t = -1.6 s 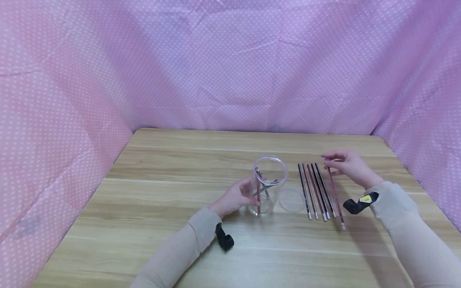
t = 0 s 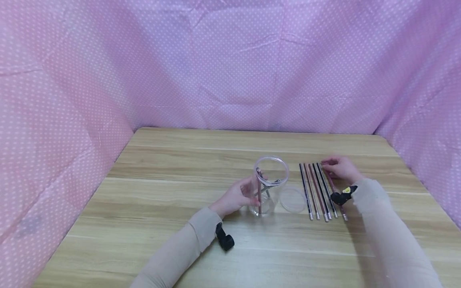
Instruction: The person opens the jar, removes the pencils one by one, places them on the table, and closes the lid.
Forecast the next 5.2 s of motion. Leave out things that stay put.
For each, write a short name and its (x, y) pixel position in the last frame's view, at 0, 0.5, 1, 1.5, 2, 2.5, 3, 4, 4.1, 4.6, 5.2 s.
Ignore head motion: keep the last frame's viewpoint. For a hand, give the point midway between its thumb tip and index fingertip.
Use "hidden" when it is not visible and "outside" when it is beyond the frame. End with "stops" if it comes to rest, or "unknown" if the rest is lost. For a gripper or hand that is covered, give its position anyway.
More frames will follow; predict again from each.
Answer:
black striped pencil: (269, 187) (269, 187) (269, 187) (269, 187) (269, 187) (269, 187) (269, 187) (264, 182) (264, 182) (264, 182) (279, 156)
right hand: (322, 166) (321, 166) (324, 162) (319, 154) (299, 157) (286, 183) (282, 186) (267, 171) (267, 171) (267, 169) (290, 127)

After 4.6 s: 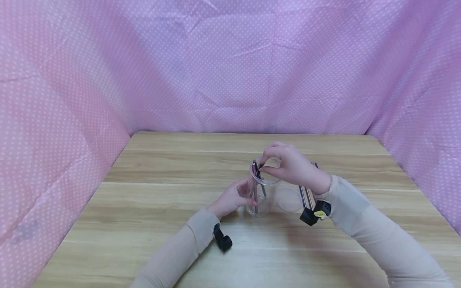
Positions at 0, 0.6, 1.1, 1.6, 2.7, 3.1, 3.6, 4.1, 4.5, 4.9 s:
black striped pencil: (259, 182) (272, 156) (295, 144) (310, 166) (339, 186) (334, 186) (333, 187) stops
right hand: (261, 168) (281, 128) (310, 109) (311, 130) (330, 160) (323, 163) (321, 164) (320, 164) (322, 161) (316, 155)

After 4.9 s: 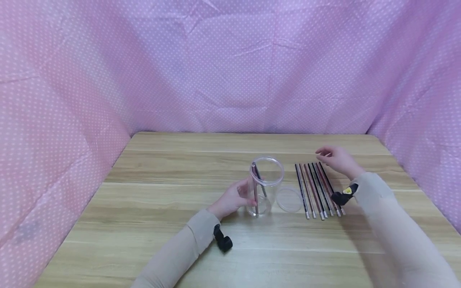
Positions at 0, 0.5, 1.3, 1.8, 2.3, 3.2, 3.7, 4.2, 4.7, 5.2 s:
dark blue pencil: (261, 182) (261, 182) (261, 182) (261, 182) (261, 182) (267, 182) (265, 181) (266, 173) (280, 149) (309, 142)
right hand: (317, 155) (293, 154) (271, 161) (262, 165) (255, 174) (266, 169) (262, 170) (266, 156) (292, 115) (326, 104)

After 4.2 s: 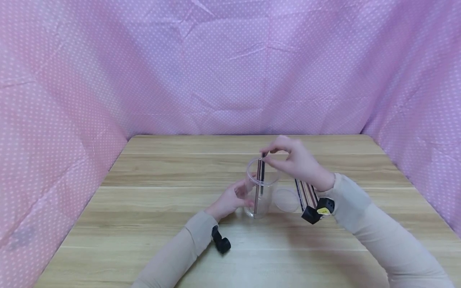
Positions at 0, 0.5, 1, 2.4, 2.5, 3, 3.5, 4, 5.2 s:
dark blue pencil: (263, 174) (277, 150) (305, 142) (342, 181) (342, 182) (338, 185) (336, 185) stops
right hand: (262, 157) (287, 116) (319, 104) (331, 153) (331, 155) (325, 161) (321, 162) (320, 163) (301, 156)

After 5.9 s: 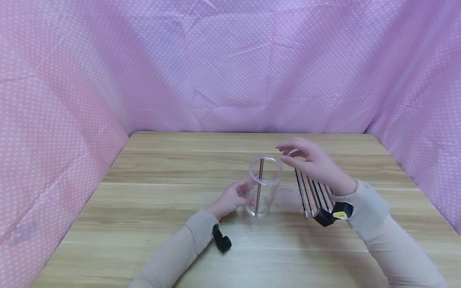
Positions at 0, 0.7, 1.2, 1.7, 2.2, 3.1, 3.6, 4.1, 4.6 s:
red striped pencil: (259, 186) (259, 186) (254, 186) (256, 191) (261, 196) (262, 186) (272, 156) (317, 138) (344, 176)
right hand: (279, 154) (259, 166) (255, 168) (256, 178) (262, 180) (260, 164) (277, 122) (330, 99) (333, 144)

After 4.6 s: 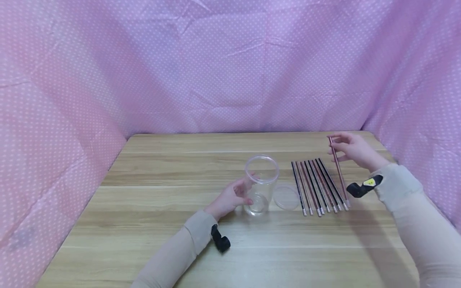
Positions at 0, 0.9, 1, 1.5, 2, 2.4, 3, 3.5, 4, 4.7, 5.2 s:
red striped pencil: (339, 172) (340, 182) (339, 182) (336, 182) (334, 181) (334, 181) (334, 181) (334, 181) hidden hidden hidden
clear round plastic lid: (286, 198) (286, 198) (286, 198) (286, 198) (286, 198) (286, 198) (286, 198) (284, 198) (290, 164) (275, 163) (262, 166)
right hand: (329, 141) (329, 160) (328, 160) (324, 160) (325, 157) (313, 155) (278, 192) (275, 204) (284, 165) (267, 164) (255, 169)

